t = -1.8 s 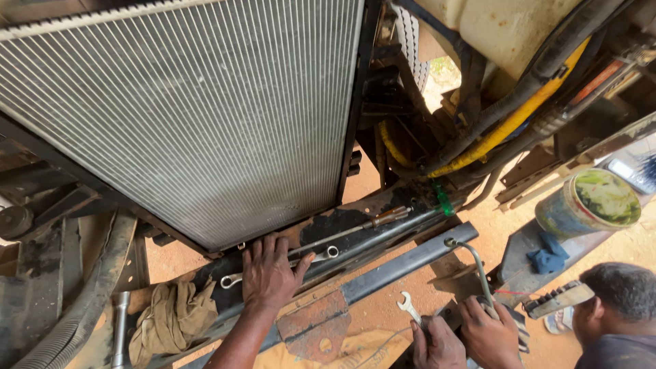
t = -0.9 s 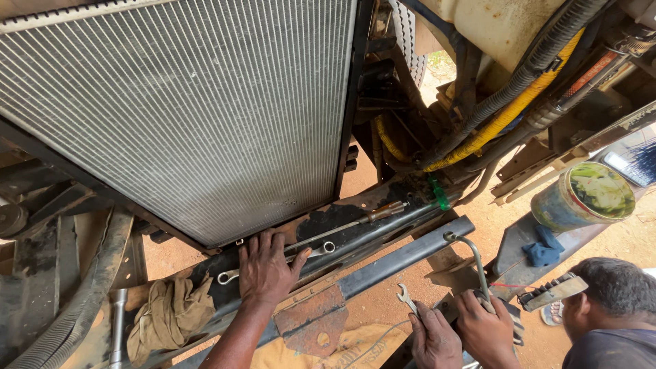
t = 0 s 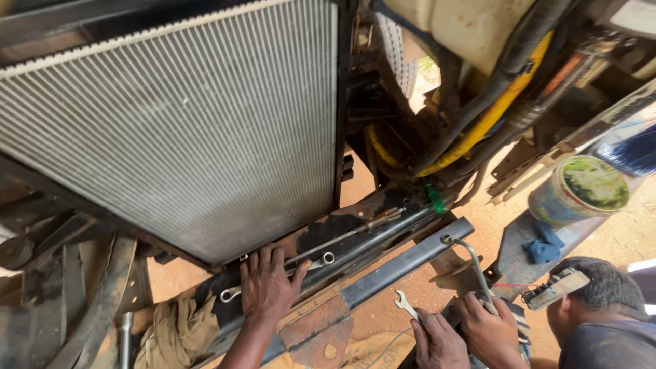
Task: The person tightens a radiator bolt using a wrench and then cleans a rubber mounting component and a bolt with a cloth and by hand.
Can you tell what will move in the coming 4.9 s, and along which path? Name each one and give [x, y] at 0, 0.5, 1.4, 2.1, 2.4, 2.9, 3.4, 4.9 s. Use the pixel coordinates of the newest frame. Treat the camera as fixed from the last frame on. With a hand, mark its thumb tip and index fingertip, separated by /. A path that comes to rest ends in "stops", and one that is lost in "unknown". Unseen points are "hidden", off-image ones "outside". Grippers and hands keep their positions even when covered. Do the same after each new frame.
silver open-end wrench: [414, 315] [415, 312] [416, 314] [375, 90] [367, 80] [367, 83] [361, 89] [366, 89]
left hand: [306, 261]/[280, 249] [306, 264]/[280, 251] [305, 267]/[277, 258] [304, 273]/[275, 261] [303, 272]/[275, 261] [301, 272]/[273, 261] stops
right hand: [415, 324]/[418, 311] [423, 329]/[421, 316] [421, 325]/[422, 316] [381, 103]/[382, 96] [370, 83]/[368, 77] [377, 82]/[366, 85] [366, 101]/[363, 92] [373, 98]/[367, 83]

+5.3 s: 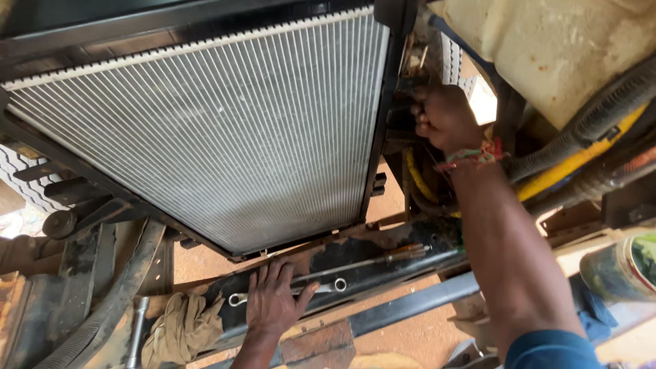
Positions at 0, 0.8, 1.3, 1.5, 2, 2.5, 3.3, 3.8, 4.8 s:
silver open-end wrench: [415, 95] [404, 104] [421, 111] [416, 106] [411, 104] [418, 119] [426, 110] [413, 106] [407, 108]
right hand: [421, 95]/[420, 98] [407, 114]/[403, 103] [416, 127]/[415, 115] [422, 121]/[416, 106] [408, 116]/[410, 104] [418, 133]/[416, 122] [423, 121]/[414, 119] [419, 119]/[409, 102] [412, 119]/[407, 98]

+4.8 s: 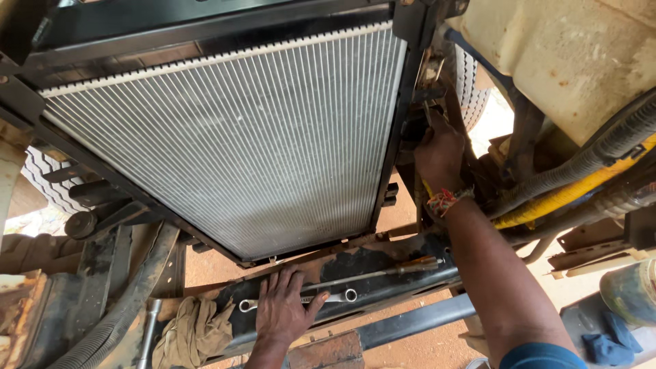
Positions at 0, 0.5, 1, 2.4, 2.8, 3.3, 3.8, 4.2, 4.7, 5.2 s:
silver open-end wrench: [428, 117] [430, 120] [439, 120] [435, 121] [428, 121] [428, 116] [427, 116] [426, 118] [419, 127] [423, 115]
right hand: [432, 128]/[428, 107] [437, 132]/[434, 108] [443, 122]/[434, 117] [443, 139]/[438, 116] [433, 134]/[430, 110] [425, 134]/[426, 119] [432, 133]/[427, 111] [430, 119]/[421, 119] [419, 139]/[411, 126] [428, 131]/[424, 100]

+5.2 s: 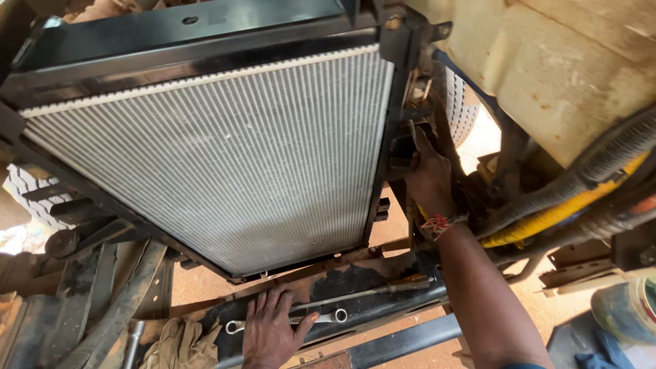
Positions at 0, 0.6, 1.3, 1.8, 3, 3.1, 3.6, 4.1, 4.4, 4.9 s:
silver open-end wrench: [414, 136] [414, 140] [430, 146] [428, 136] [423, 118] [427, 117] [426, 121] [417, 131] [413, 132] [426, 138]
left hand: [314, 311]/[289, 288] [315, 312]/[290, 295] [324, 317]/[298, 301] [325, 314]/[300, 297] [326, 312]/[302, 297] [326, 312]/[302, 296] [323, 312]/[301, 295] [321, 311]/[297, 296] [322, 313]/[299, 294] [324, 310]/[303, 293]
right hand: [419, 152]/[415, 122] [417, 152]/[406, 156] [429, 159]/[427, 160] [433, 149]/[431, 135] [431, 123]/[433, 129] [432, 126]/[433, 132] [429, 134]/[429, 139] [423, 142]/[417, 150] [415, 142]/[406, 154] [434, 144]/[420, 152]

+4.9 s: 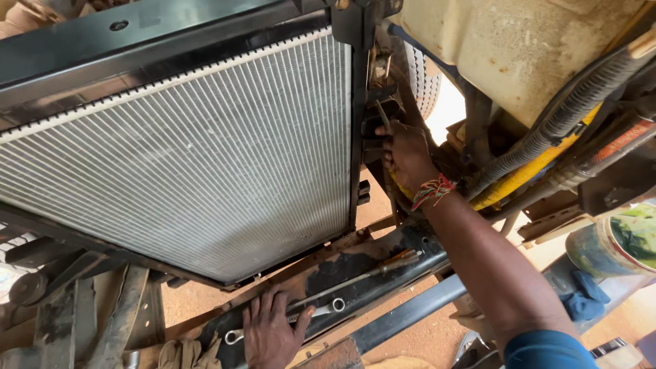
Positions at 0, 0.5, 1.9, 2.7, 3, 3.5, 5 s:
silver open-end wrench: [384, 120] [389, 112] [414, 105] [388, 75] [383, 37] hidden outside
left hand: [308, 308]/[284, 294] [311, 305]/[285, 293] [306, 313]/[280, 299] [305, 311]/[280, 300] [309, 311]/[283, 300] [320, 331]/[288, 309] outside
right hand: [393, 125]/[380, 135] [394, 133]/[387, 128] [397, 133]/[399, 115] [395, 94]/[393, 85] [384, 46]/[394, 58] outside/[417, 23] outside

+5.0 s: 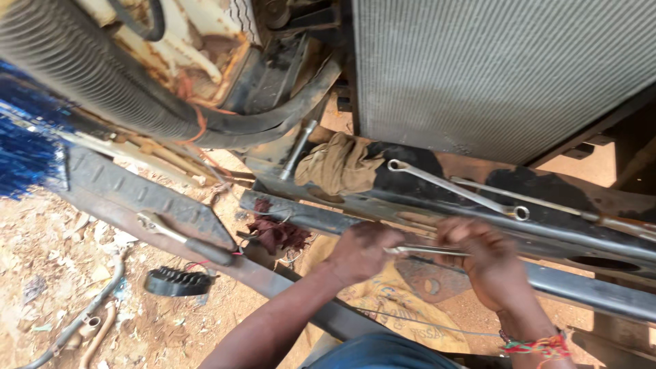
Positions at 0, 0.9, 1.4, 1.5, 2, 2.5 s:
silver open-end wrench: [430, 251] [344, 152] [375, 163] stops
brown cloth rag: [338, 166] [317, 170] [353, 245] [371, 255] [414, 290] [414, 301]
left hand: [395, 250]/[400, 236] [311, 202]/[320, 183] [341, 255]/[342, 232] [373, 278]/[368, 243] [396, 292]/[414, 276] [409, 318]/[409, 287]
right hand: [464, 229]/[452, 237] [359, 184]/[356, 158] [372, 228]/[367, 214] [381, 237]/[367, 230] [444, 280]/[442, 255] [547, 314]/[532, 309]

